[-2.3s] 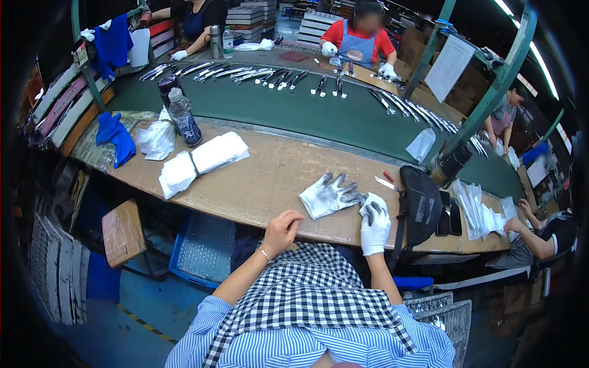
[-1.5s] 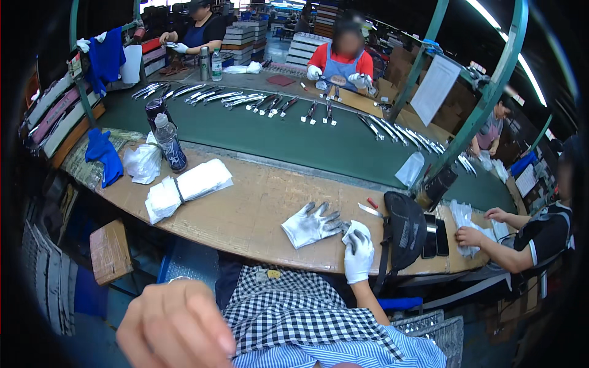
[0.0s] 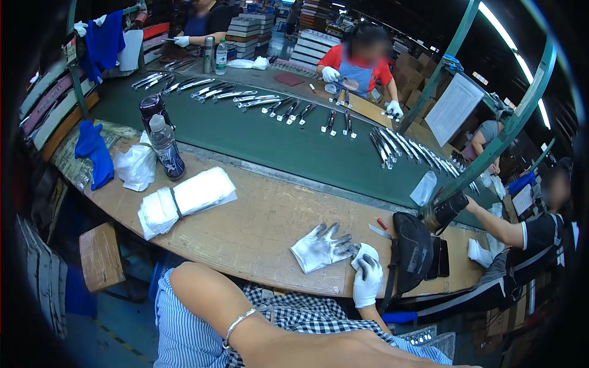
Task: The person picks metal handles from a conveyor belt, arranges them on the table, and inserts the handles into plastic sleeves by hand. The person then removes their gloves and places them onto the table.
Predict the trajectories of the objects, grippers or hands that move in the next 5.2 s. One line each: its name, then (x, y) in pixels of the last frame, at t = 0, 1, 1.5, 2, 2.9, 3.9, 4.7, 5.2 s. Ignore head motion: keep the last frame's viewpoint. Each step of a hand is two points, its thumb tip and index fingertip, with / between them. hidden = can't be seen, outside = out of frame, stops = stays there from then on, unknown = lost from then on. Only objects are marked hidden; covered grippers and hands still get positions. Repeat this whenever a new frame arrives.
left hand: outside (265, 287)/(427, 297) (286, 281)/(466, 236) (431, 279)/(465, 275) (243, 330)/(247, 331) (253, 252)/(257, 248) (257, 277)/(259, 274) (257, 268)/(261, 266)
right hand: (362, 271)/(362, 262) (360, 273)/(360, 264) (375, 251)/(386, 238) (367, 275)/(376, 264) (323, 261)/(320, 251) (357, 279)/(380, 267) (354, 282)/(374, 270) (356, 280)/(374, 268)

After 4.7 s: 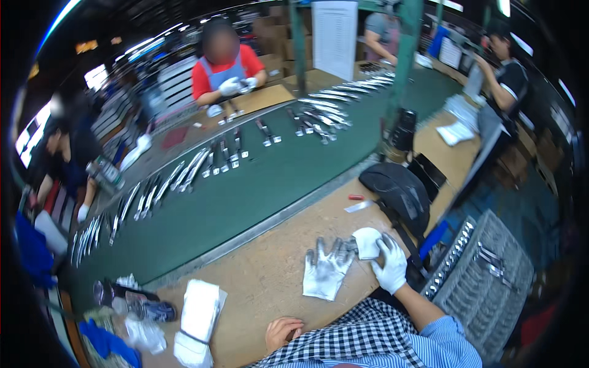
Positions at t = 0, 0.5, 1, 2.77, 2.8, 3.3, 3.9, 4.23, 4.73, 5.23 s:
left hand: (301, 328)/(300, 325) (295, 326)/(296, 323) (288, 325)/(288, 322) stops

